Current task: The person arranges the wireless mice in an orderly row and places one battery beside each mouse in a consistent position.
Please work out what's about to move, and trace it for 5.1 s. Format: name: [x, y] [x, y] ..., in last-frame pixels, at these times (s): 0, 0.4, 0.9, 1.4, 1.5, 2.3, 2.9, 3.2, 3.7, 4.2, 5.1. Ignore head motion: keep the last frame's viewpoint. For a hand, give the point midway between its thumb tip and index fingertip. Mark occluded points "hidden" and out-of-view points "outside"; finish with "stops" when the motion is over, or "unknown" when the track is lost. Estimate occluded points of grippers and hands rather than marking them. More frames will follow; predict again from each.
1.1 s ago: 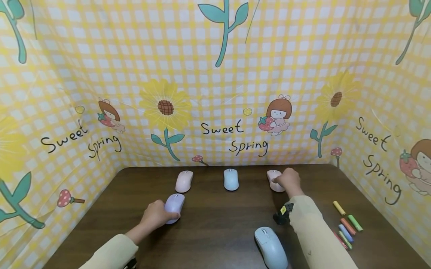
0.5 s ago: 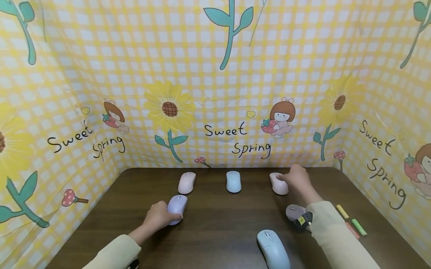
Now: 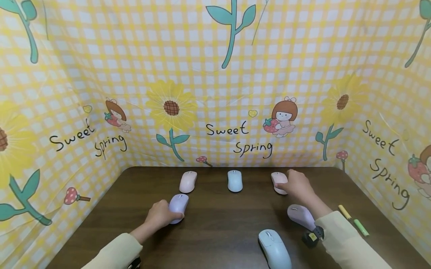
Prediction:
light blue wireless mouse: [275, 250] [275, 250] [275, 250] [275, 250] [275, 250] [274, 249] [272, 247] [266, 236] [255, 217] [246, 207] [236, 207]
right hand: [273, 181] [271, 187] [271, 201] [269, 232] [268, 239] [267, 253] [266, 250] [260, 237] [248, 220] [238, 209] [227, 208]

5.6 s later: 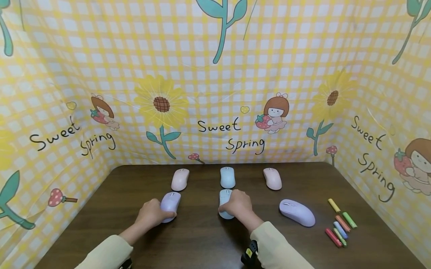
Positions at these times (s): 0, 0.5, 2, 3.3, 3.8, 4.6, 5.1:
right hand: [217, 205] [215, 206] [215, 204] [243, 190] [252, 188] [275, 192] [284, 199]

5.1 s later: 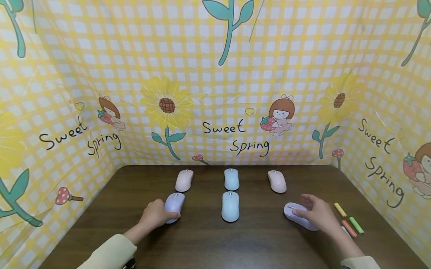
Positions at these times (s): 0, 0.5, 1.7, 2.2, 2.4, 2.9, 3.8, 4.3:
purple wireless mouse: [300, 216] [301, 215] [300, 214] [294, 206] [293, 205] [288, 205] [284, 206] [284, 206]
right hand: [288, 202] [291, 208] [291, 212] [286, 205] [285, 205] [279, 207] [274, 209] [274, 209]

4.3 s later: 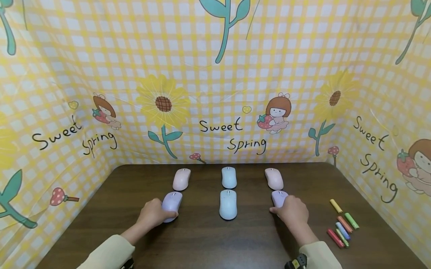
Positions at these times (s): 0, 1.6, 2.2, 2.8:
right hand: [271, 207] [280, 201] [300, 198] [318, 194]

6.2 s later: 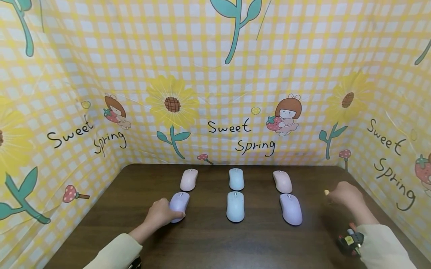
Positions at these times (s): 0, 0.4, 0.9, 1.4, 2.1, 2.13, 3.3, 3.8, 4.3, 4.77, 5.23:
yellow battery: hidden [308, 186] [281, 180] [258, 178] [227, 177] [225, 177] [199, 181] [197, 185] stops

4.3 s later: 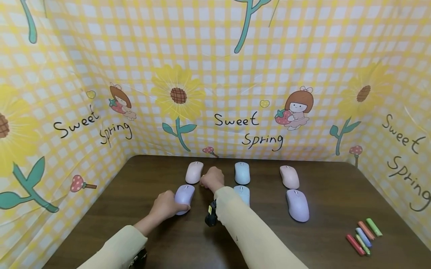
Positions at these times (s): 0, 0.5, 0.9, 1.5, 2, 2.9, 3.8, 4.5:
right hand: [196, 182] [195, 182] [195, 182] [195, 182] [197, 177] [243, 157] [271, 163] [292, 170]

